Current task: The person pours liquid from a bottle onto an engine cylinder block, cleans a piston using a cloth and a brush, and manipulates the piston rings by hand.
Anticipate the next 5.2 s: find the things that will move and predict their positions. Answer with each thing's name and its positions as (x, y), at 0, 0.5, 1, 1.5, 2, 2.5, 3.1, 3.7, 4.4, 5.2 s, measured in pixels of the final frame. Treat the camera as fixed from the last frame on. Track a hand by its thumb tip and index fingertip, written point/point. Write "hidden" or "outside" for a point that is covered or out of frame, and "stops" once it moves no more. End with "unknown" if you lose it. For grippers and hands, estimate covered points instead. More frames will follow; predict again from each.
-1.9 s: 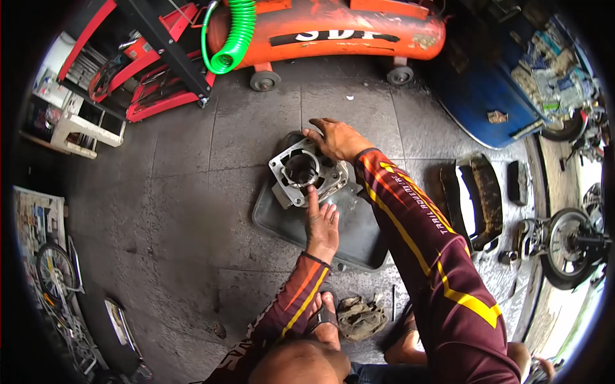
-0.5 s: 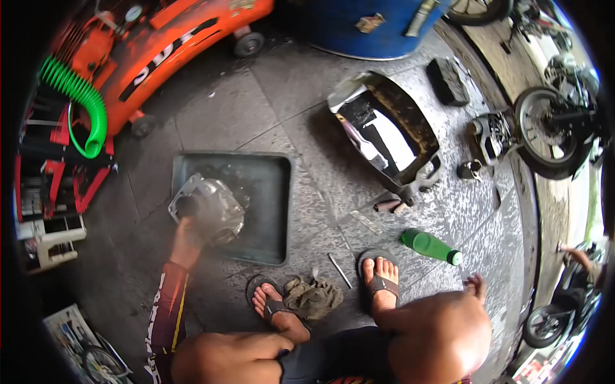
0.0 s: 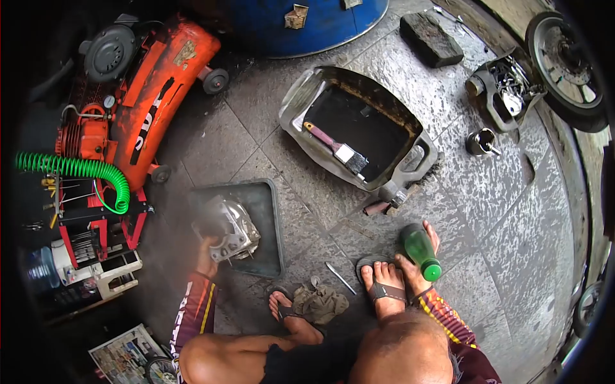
aluminium engine cylinder block: (227, 229) (214, 205) (259, 107) (284, 96) (291, 100) (301, 92) (313, 82) (307, 87) (307, 89) (264, 151)
green plastic bottle: (420, 250) (405, 204) (408, 167) (424, 162) (434, 162) (440, 155) (452, 159) (453, 157) (455, 161) (470, 238)
left hand: (213, 237)/(219, 229) (181, 218)/(192, 210) (225, 111)/(239, 111) (256, 95)/(263, 94) (267, 98)/(271, 98) unknown
right hand: (395, 256)/(426, 226) (445, 229)/(449, 186) (467, 190)/(471, 152) (472, 185)/(476, 152) (476, 184)/(480, 148) (479, 185)/(484, 149) (481, 187)/(487, 149) (478, 188)/(484, 146) (476, 191)/(482, 146) (444, 235)/(470, 221)

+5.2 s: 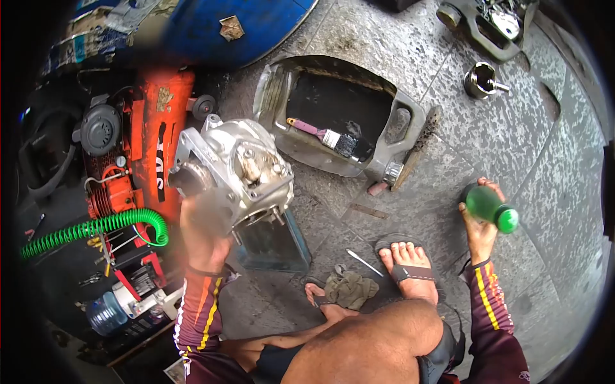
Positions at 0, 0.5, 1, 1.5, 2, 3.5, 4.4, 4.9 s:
aluminium engine cylinder block: (234, 173) (284, 174) (259, 221) (199, 239) (270, 217) (199, 212) (228, 140) (228, 137)
green plastic bottle: (488, 206) (488, 220) (475, 250) (475, 250) (475, 250) (483, 216) (384, 150) (390, 165)
left hand: (182, 197)/(207, 185) (238, 194)/(268, 168) (241, 254)/(255, 228) (125, 349)/(115, 272) (231, 228)/(255, 206) (220, 222)/(224, 199) (241, 161)/(259, 143) (240, 160)/(254, 140)
right hand: (460, 205)/(488, 183) (462, 226)/(502, 197) (306, 287)/(328, 196) (271, 368)/(275, 198) (298, 210)/(318, 177) (460, 205)/(486, 182) (373, 293)/(393, 242) (433, 251)/(436, 167)

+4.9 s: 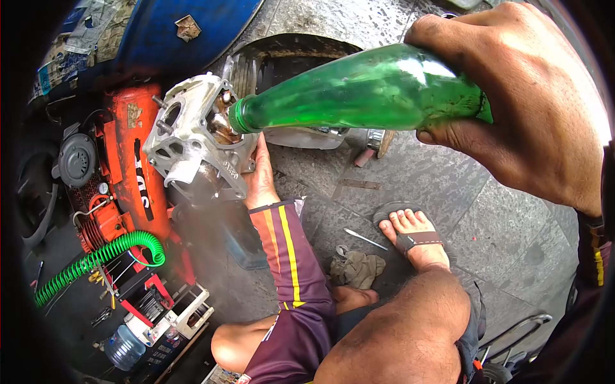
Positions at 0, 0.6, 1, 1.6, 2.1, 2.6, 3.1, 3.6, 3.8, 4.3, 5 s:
aluminium engine cylinder block: (200, 136) (198, 137) (197, 137) (198, 126) (221, 122) (217, 138) (244, 148) (261, 228) (244, 242) (229, 242) (229, 241)
green plastic bottle: (365, 93) (359, 84) (354, 82) (364, 83) (476, 124) stops
left hand: (216, 157)/(227, 134) (215, 155)/(226, 132) (214, 154)/(223, 132) (220, 149)/(233, 124) (283, 89)/(296, 73) (272, 97)/(285, 80) (230, 184)/(228, 150) (237, 256)/(242, 231) (233, 278)/(239, 251) (229, 268)/(234, 246) (234, 264)/(237, 248)
right hand: (438, 205)/(420, 110) (453, 160)/(422, 51) (449, 152)/(419, 52) (451, 141)/(431, 52) (447, 131)/(470, 99) (462, 151)/(501, 127) (210, 74)/(228, 59) (198, 204)/(237, 189) (200, 220)/(232, 202) (196, 221)/(221, 208) (204, 220)/(220, 209)

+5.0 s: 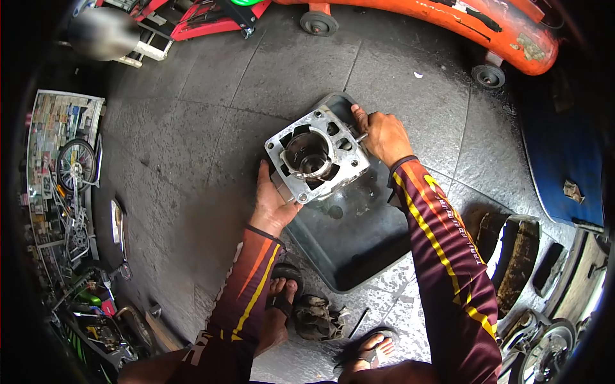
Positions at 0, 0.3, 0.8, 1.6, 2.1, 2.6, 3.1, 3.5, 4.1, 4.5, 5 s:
dirty olive rag: (320, 318) (320, 318) (320, 318) (397, 343) outside stops
metal piston with pin: (494, 338) (494, 338) (494, 338) (494, 338) (494, 338) (492, 337) (493, 359) outside (492, 301) (467, 267) (494, 267)
small piece of sandpaper: (438, 318) (438, 318) (438, 318) (438, 318) (438, 318) (438, 318) (438, 318) (438, 318) (438, 318) (437, 312) (445, 339)
left hand: (265, 157)/(292, 154) (249, 166)/(275, 165) (355, 345)/(374, 324) (420, 362)/(424, 361) unknown
right hand: (354, 108)/(367, 134) (369, 104)/(368, 119) (455, 310)/(441, 290) (408, 367)/(440, 348) outside (484, 346)/(507, 342) (490, 368)/(500, 369) unknown

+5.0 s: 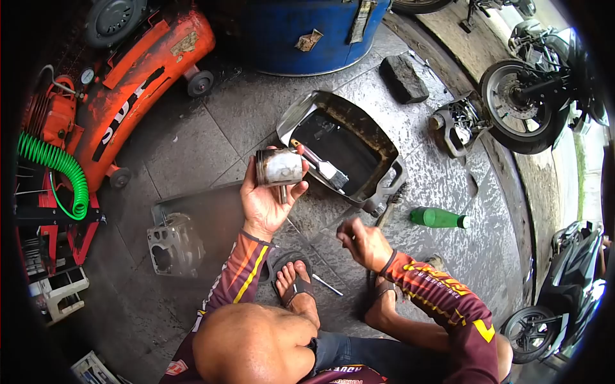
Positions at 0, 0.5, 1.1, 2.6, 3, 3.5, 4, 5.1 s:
metal piston with pin: (279, 168) (271, 175) (282, 200) (290, 200) (273, 191) (304, 184) (301, 188) (291, 185)
cut-open grey jerrycan basin: (341, 151) (339, 148) (330, 193) (323, 188) stops
small piece of sandpaper: (344, 230) hidden hidden (326, 162) (324, 170) (323, 178) (340, 186) (307, 191)
left hand: (251, 157)/(273, 144) (242, 161)/(264, 153) (254, 184)/(286, 178) (309, 215)/(287, 189) (294, 200)/(271, 180) (313, 198)/(299, 177) (317, 205)/(301, 178) (308, 200)/(287, 177)
right hand: (339, 238)/(344, 229) (341, 197)/(334, 189) (340, 240)/(333, 225) (327, 166)/(328, 162) (331, 180)/(328, 175) (323, 189)/(322, 177) (340, 186)/(352, 181) (309, 201)/(313, 190)

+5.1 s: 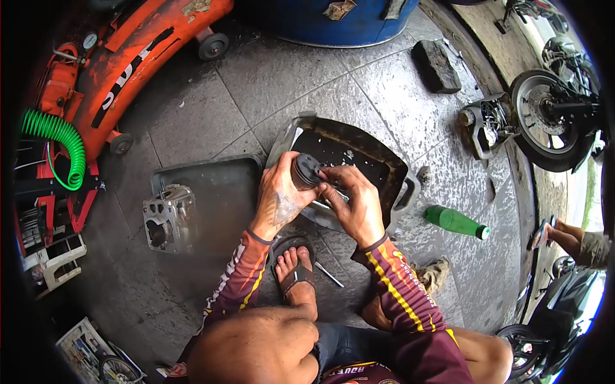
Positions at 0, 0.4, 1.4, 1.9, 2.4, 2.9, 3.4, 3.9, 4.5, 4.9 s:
metal piston with pin: (307, 172) (317, 176) (311, 177) (308, 177) (308, 178) (304, 177) (307, 178) (304, 179) (307, 179) (308, 185)
small piece of sandpaper: (323, 176) (333, 173) (363, 167) (333, 165) hidden hidden hidden hidden hidden hidden
right hand: (323, 188)/(329, 176) (335, 188)/(337, 164) (362, 172)/(373, 169) (324, 170)/(346, 176) (315, 179)/(315, 163) (314, 187)/(308, 172) (307, 202)/(311, 176) (309, 204)/(306, 178) (315, 197)/(310, 176) (318, 180)/(315, 158)

